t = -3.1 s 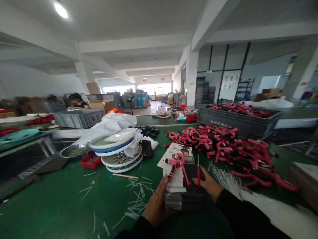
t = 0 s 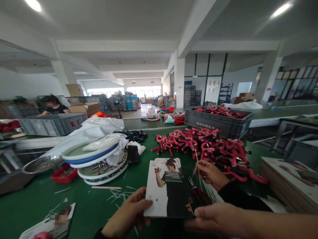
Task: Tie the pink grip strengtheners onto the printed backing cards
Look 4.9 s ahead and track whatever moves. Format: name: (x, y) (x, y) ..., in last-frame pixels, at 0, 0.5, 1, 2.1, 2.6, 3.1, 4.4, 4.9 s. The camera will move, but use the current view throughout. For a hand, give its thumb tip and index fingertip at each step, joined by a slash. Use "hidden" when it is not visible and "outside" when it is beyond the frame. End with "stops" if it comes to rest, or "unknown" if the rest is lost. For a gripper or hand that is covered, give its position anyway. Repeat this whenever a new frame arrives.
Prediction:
printed backing card: (168, 189) (172, 200) (170, 203) (164, 172) (167, 166) (169, 166) (159, 165) (174, 170)
white zip tie: (199, 170) (192, 177) (193, 190) (175, 159) hidden hidden (161, 162) hidden
left hand: (154, 200)/(155, 195) (168, 188)/(164, 178) (162, 187)/(157, 177) (161, 167)/(160, 169) (160, 164)/(160, 166) (162, 161)/(161, 164) unknown
right hand: (198, 190)/(193, 181) (189, 170)/(189, 174) (186, 193)/(182, 194) (180, 153)/(178, 154) unknown

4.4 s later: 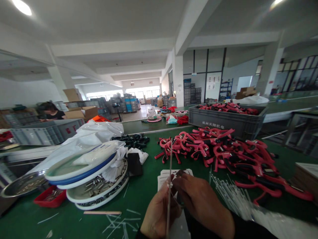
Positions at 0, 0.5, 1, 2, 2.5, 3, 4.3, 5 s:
printed backing card: (170, 189) (191, 195) (187, 191) (177, 185) (174, 182) (175, 184) (181, 186) (182, 192)
white zip tie: (171, 185) hidden hidden (178, 184) (184, 185) (181, 183) hidden hidden

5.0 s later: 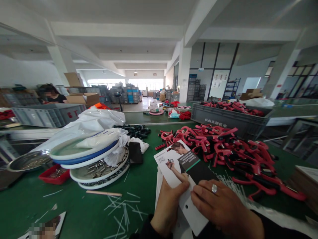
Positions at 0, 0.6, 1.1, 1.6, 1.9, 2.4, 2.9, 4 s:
printed backing card: (185, 181) (184, 188) (182, 194) (187, 201) (185, 199) (185, 193) (182, 194) (179, 193)
white zip tie: hidden hidden (175, 182) (171, 189) (171, 189) (169, 188) (168, 188) (162, 188)
left hand: (189, 181)/(172, 162) (187, 191)/(192, 186) (174, 179)/(173, 187) (173, 191)/(174, 196) (172, 199)/(176, 200) (152, 181)/(157, 182) (173, 200)/(171, 189) (158, 185)/(155, 180)
right hand: (205, 205)/(192, 197) (202, 192)/(190, 192) (200, 181)/(196, 174) unknown

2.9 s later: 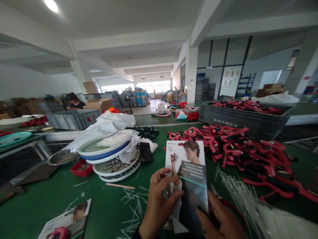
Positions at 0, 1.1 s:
left hand: (179, 191)/(177, 182) (166, 178)/(163, 174)
right hand: (199, 209)/(191, 185) (196, 203)/(190, 182)

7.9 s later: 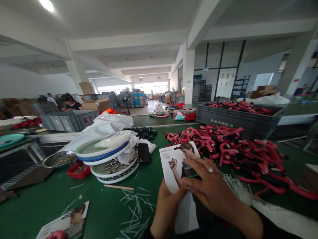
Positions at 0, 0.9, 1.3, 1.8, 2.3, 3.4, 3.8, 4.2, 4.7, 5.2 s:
printed backing card: (184, 186) (182, 187) (188, 194) (185, 195) (184, 195) (185, 194) (184, 194) (184, 191) (183, 192) (186, 186)
white zip tie: hidden (177, 168) hidden hidden hidden (185, 163) (183, 163) (184, 164) (183, 167) (190, 166)
white zip tie: hidden hidden hidden hidden (229, 171) (195, 199) (194, 203) (192, 205) (190, 196) (176, 196)
left hand: (189, 185)/(175, 167) (177, 179)/(168, 169) (179, 184)/(167, 169) (176, 184)/(168, 173) (172, 198)/(167, 187) (173, 206)/(169, 183) (167, 203)/(167, 182) (168, 201)/(166, 183) (171, 201)/(167, 184) (178, 197)/(176, 194)
right hand: (191, 181)/(184, 180) (218, 175)/(212, 170) (219, 182)/(220, 181) (213, 180)/(212, 176) (236, 175)/(238, 179) (225, 207)/(203, 200) (231, 207)/(206, 204) (220, 202)/(204, 205) (215, 197)/(199, 197) (206, 201)/(192, 200)

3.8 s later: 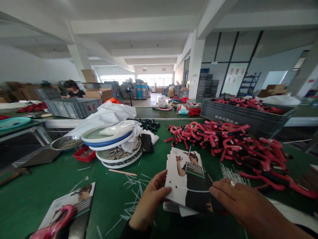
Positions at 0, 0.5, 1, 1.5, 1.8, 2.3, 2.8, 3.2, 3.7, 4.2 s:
printed backing card: (188, 182) (188, 180) (188, 180) (191, 175) (194, 175) (205, 171) (210, 170) (207, 171) (201, 171) (186, 173)
white zip tie: (189, 154) (190, 154) (189, 158) (195, 158) (199, 156) (206, 155) hidden hidden hidden (187, 154)
white zip tie: (198, 191) (197, 193) (195, 185) (180, 184) (173, 183) (197, 178) (212, 184) (210, 184) (203, 185) (172, 174)
left hand: (171, 189)/(171, 171) (172, 188)/(170, 171) (175, 188)/(171, 173) (182, 184)/(179, 182) (187, 185)/(184, 182) (191, 172)/(191, 173) (212, 176)/(212, 182) (211, 178)/(212, 185) (203, 173)/(200, 177) (179, 173)/(178, 178)
right hand: (235, 197)/(210, 192) (225, 192)/(208, 193) (221, 186)/(204, 185) (210, 190)/(195, 188) (193, 210)/(195, 186) (213, 196)/(210, 180) (222, 193)/(217, 178) (221, 194)/(215, 178) (213, 197)/(208, 183) (193, 197)/(190, 179)

